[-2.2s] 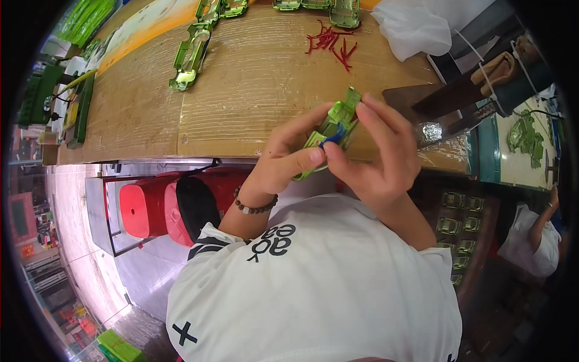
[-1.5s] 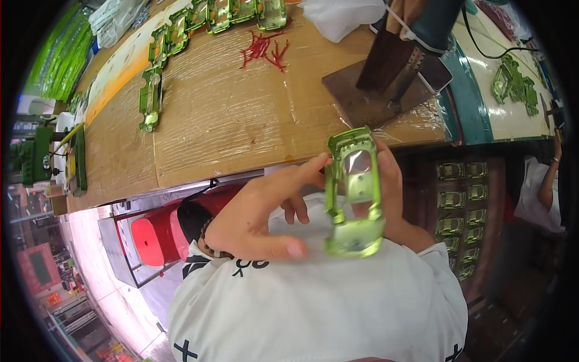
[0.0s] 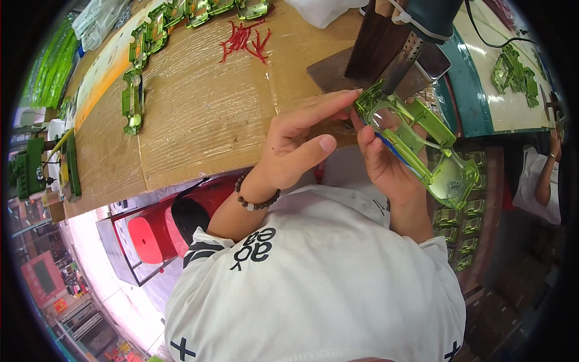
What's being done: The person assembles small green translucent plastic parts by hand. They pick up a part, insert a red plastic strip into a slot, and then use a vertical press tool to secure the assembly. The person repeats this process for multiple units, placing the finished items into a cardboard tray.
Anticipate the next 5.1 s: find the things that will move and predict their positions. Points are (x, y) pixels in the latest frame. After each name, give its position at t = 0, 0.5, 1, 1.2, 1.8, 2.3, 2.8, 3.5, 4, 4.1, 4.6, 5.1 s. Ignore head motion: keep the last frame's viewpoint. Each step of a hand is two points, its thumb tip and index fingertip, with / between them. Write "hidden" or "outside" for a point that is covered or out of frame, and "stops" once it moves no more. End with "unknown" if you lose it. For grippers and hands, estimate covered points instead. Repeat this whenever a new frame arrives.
green toy car shell: (416, 145) (419, 144) (420, 144) (422, 143) (422, 142) (425, 143) (426, 144) (415, 150) (478, 92) (479, 77) (495, 68) hidden
green toy car shell: (133, 102) (133, 102) (133, 102) (133, 102) (133, 102) (133, 102) (133, 102) (133, 102) (133, 102) (133, 102) (133, 102) (147, 88)
left hand: (334, 141)/(351, 94) (342, 150)/(355, 99) (360, 150)/(364, 88) (364, 152)/(368, 83) (364, 152)/(368, 83) (366, 151)/(371, 81) (363, 150)/(375, 84) (354, 138)/(350, 77) (337, 136)/(342, 85) (337, 135)/(344, 88) (229, 116)/(221, 86) (159, 102)/(129, 90)
right hand: (403, 108)/(365, 97) (411, 107)/(364, 96) (427, 114)/(394, 90) (432, 113)/(401, 90) (430, 110)/(401, 93) (433, 112)/(403, 92) (435, 112)/(403, 91) (432, 112)/(413, 100) (493, 78)/(491, 73) (490, 66)/(493, 62) (511, 61)/(515, 54) (271, 133)/(265, 129)

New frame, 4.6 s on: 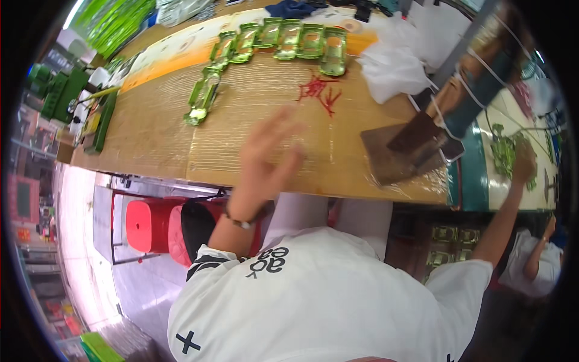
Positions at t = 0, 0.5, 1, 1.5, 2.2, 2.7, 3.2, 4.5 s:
green toy car shell: (203, 97) (218, 91) (247, 130) (248, 131) (248, 130) (247, 131) (246, 130) (312, 167)
red plastic strip: hidden hidden hidden hidden (313, 126) (304, 135) (318, 179) (350, 183)
left hand: (295, 147)/(299, 122) (225, 108)/(201, 84) (255, 149)/(231, 115) (254, 149)/(231, 116) (254, 148)/(233, 116) (255, 148)/(233, 116) (254, 149)/(233, 117) (310, 202)/(306, 141)
right hand: (519, 147)/(523, 140) (322, 172)/(319, 167) (321, 115)/(319, 113) (322, 129)/(320, 125) (322, 136)/(320, 121) (319, 145)/(311, 128) (334, 201)/(325, 182) (347, 199)/(345, 177)

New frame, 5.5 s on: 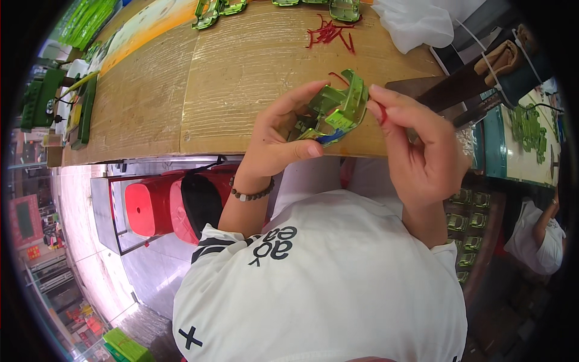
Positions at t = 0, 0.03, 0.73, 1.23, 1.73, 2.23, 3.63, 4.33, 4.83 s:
green toy car shell: (331, 111) (332, 112) (327, 109) (324, 103) (323, 101) (301, 84) (295, 86) (318, 101) (324, 109)
red plastic strip: (382, 112) (377, 110) (358, 118) (356, 136) (353, 153) (341, 93) (362, 121) (369, 126) (371, 106)
left hand: (327, 154)/(321, 81) (327, 154)/(321, 81) (326, 151)/(320, 78) (325, 145)/(318, 77) (323, 141)/(315, 77) (291, 101)/(289, 69) (282, 107)/(284, 68) (318, 145)/(301, 76) (323, 152)/(312, 80)
right hand: (380, 112)/(389, 99) (380, 111)/(388, 100) (360, 122)/(363, 97) (323, 127)/(354, 88) (323, 127)/(353, 99) (336, 90)/(344, 79) (366, 154)/(355, 130) (370, 134)/(385, 86) (386, 101)/(386, 71)

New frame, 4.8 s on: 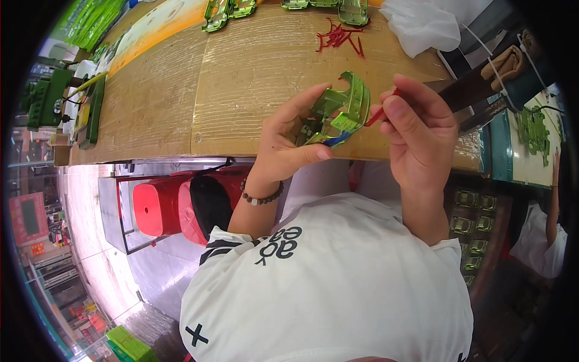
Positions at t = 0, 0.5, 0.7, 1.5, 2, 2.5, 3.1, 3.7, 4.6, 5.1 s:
green toy car shell: (335, 113) (339, 115) (338, 115) (333, 113) (332, 112) (332, 110) (339, 128) (394, 183) (468, 164) (474, 165)
red plastic strip: (381, 110) (378, 109) (380, 125) hidden hidden hidden (360, 121) hidden hidden hidden
right hand: (396, 106)/(396, 76) (386, 106)/(386, 77) (392, 112)/(396, 80) (371, 116)/(367, 98) (371, 121)/(360, 102) (325, 136)/(356, 112) (347, 134)/(376, 113) (407, 193)/(431, 164) (458, 139)/(438, 123) (459, 136)/(444, 124)

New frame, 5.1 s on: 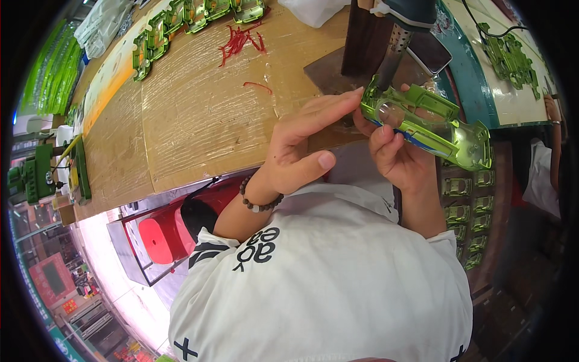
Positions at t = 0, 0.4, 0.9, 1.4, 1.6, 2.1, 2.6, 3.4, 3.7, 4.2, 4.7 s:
green toy car shell: (425, 125) (426, 122) (423, 129) (428, 128) (428, 128) (458, 135) (477, 46) hidden hidden hidden hidden
green toy car shell: (142, 56) (142, 56) (142, 56) (142, 56) (142, 56) (142, 56) (142, 56) (142, 56) (142, 56) (129, 68) (120, 78)
green toy car shell: (158, 36) (158, 36) (158, 36) (158, 36) (158, 36) (158, 36) (158, 36) (158, 36) (158, 36) (142, 48) (131, 63)
green toy car shell: (176, 16) (176, 16) (176, 16) (176, 16) (176, 16) (176, 16) (176, 16) (176, 16) (176, 16) (155, 18) (148, 29)
green toy car shell: (196, 14) (196, 14) (196, 14) (196, 14) (196, 14) (196, 14) (196, 14) (196, 14) outside (174, 11) (166, 34)
green toy car shell: (219, 8) (219, 8) (219, 8) (219, 8) (219, 8) (219, 8) (219, 8) (219, 8) (218, 0) (195, 7) (180, 31)
green toy car shell: (248, 9) (248, 9) (248, 9) (248, 9) (248, 9) (248, 9) (248, 9) (248, 9) (248, 9) (212, 8) (190, 42)
left hand: (332, 157)/(354, 100) (335, 162)/(358, 102) (358, 152)/(358, 85) (365, 158)/(368, 85) (364, 161)/(368, 85) (304, 113)/(316, 84) (311, 112)/(320, 93) outside outside (218, 9)/outside (189, 42)/(177, 25)
right hand: (406, 94)/(375, 87) (409, 91)/(383, 84) (420, 94)/(383, 84) (425, 95)/(388, 82) (425, 95)/(388, 82) (490, 111)/(453, 81) (476, 41)/(481, 37) (276, 160)/(276, 153) (225, 111)/(223, 88) (209, 93)/(220, 50) (220, 90)/(231, 50)

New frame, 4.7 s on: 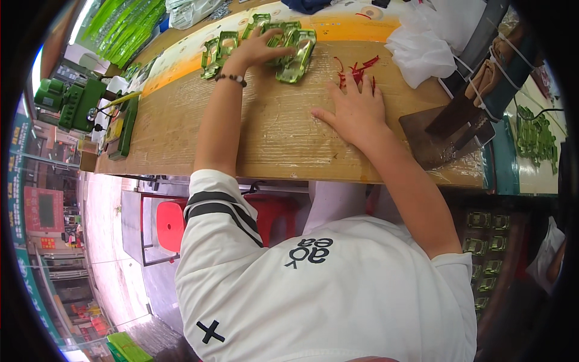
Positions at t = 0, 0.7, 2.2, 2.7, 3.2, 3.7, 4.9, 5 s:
green toy car shell: (228, 49) (218, 81) stops
green toy car shell: (257, 25) (252, 55) stops
green toy car shell: (272, 38) (257, 78) (250, 80) stops
green toy car shell: (286, 42) (270, 97) (262, 102) stops
green toy car shell: (297, 56) (286, 113) (254, 121) (352, 162) (363, 169) (361, 189) (388, 201) (393, 215)
red plastic strip: hidden hidden (307, 99) (368, 131) (382, 158) hidden hidden hidden
left hand: (290, 55)/(279, 34) (283, 114)/(272, 77) (272, 142)/(269, 131) (337, 191)/(345, 181) (355, 202)/(360, 188) (330, 205)/(351, 198) (376, 247)/(386, 181) (370, 257)/(386, 183)
right hand: (318, 110)/(335, 79) (345, 87)/(345, 69) (317, 98)/(318, 97) (384, 138)/(377, 125) (391, 157)/(386, 143) (404, 205)/(417, 164) (416, 186)/(415, 155) (424, 183)/(410, 160)

